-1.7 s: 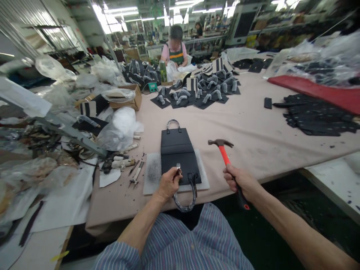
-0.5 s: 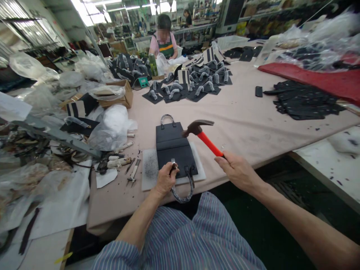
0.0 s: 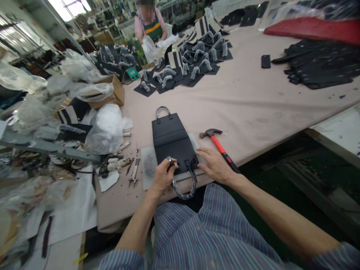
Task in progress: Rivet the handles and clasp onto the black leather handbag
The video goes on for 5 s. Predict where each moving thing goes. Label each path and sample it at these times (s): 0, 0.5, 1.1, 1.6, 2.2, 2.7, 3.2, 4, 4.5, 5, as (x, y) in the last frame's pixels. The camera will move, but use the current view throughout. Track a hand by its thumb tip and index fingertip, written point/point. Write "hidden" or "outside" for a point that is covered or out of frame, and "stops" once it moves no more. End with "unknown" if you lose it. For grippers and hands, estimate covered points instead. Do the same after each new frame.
claw hammer with red and black handle: (220, 149) (220, 149) (220, 149) (220, 149) (221, 149) (230, 127) (232, 139) (224, 148) stops
flat steel punch: (171, 161) (174, 169) (166, 160) (170, 161) (174, 159) (174, 159) (175, 160) (174, 157) (174, 164) (119, 176)
left hand: (175, 165)/(176, 163) (175, 168)/(177, 166) (175, 163)/(175, 162) (176, 164)/(178, 162) (178, 164)/(180, 163) (178, 164)/(180, 163) (179, 164)/(180, 164) (179, 163)/(181, 160) (175, 164)/(177, 162) (126, 183)/(126, 189)
right hand: (201, 162)/(197, 152) (197, 165)/(190, 158) (196, 165)/(190, 157) (197, 165)/(189, 157) (226, 159)/(228, 157) (226, 148)/(226, 155) (233, 158)/(232, 167) (192, 163)/(188, 153) (191, 166)/(184, 158) (188, 167)/(185, 158)

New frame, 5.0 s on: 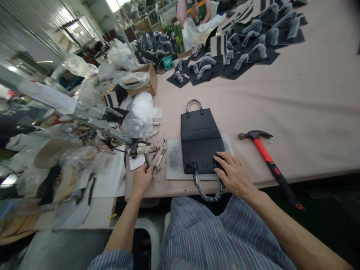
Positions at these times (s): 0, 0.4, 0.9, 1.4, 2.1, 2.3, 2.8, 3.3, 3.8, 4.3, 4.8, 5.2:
claw hammer with red and black handle: (267, 157) (267, 157) (267, 157) (267, 157) (267, 157) (267, 157) (267, 157) (267, 157) (267, 157) (267, 157) (264, 158) (237, 170)
flat steel punch: (147, 160) (147, 160) (146, 164) (146, 168) stops
thin dark metal punch: (154, 156) (162, 156) (175, 156) (192, 155) (196, 157) (197, 157) (198, 158) (197, 157) (197, 157) (202, 160) stops
left hand: (151, 168)/(150, 173) (146, 167)/(146, 166) (156, 155)/(157, 153) (200, 158)/(195, 156) (199, 157)/(200, 158) (199, 158)/(200, 158) (200, 160)/(203, 161) (199, 159)/(201, 159) (200, 159)/(201, 159) (203, 162)/(206, 162) stops

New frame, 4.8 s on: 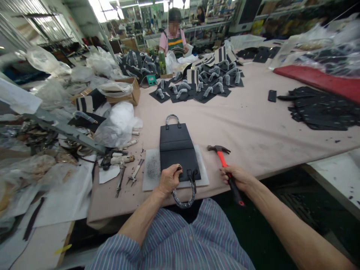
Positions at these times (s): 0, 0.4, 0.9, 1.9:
claw hammer with red and black handle: (225, 167) (206, 175) (211, 172) (228, 166)
left hand: (180, 171)/(182, 171) (180, 171)/(182, 172) (180, 171)/(182, 173) (190, 182)/(191, 182)
right hand: (220, 170)/(223, 171) (211, 177)/(218, 184) (210, 178)/(219, 185) (190, 179)/(187, 168)

